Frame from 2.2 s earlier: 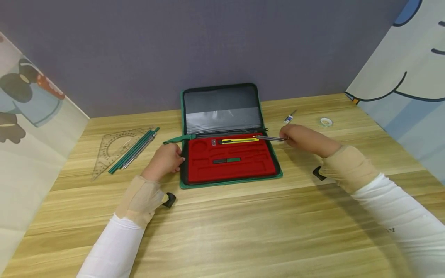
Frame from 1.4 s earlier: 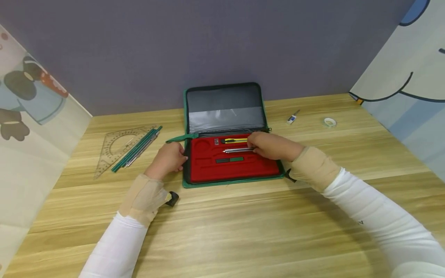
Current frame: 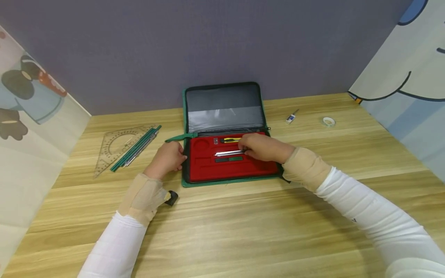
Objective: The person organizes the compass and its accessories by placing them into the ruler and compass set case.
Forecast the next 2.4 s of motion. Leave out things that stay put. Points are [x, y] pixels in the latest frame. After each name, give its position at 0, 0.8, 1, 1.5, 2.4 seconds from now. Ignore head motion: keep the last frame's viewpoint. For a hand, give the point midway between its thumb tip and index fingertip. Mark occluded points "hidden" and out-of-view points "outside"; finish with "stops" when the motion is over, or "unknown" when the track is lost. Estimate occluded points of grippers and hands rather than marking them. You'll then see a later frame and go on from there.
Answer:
right hand: [246, 154] [258, 151] [260, 150] [262, 150] [302, 122]

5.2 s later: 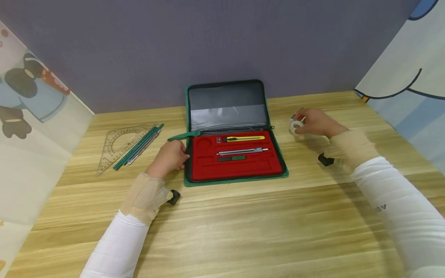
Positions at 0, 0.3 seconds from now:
small white tape roll: [297, 127] [283, 128]
right hand: [298, 126] [285, 128]

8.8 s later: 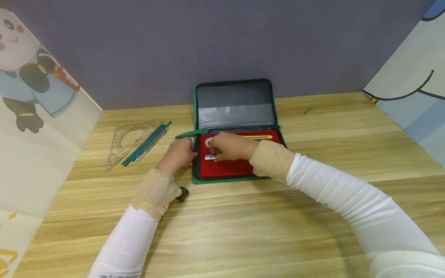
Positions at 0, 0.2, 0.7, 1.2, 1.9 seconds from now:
right hand: [216, 159] [217, 160] [216, 161] [235, 150] [301, 122]

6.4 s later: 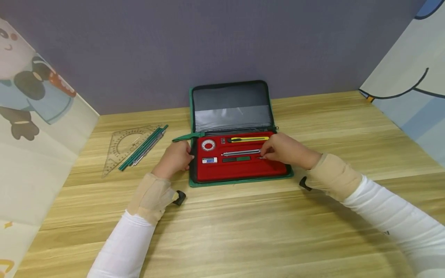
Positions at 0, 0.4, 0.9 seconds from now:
right hand: [266, 158] [281, 140] [286, 143]

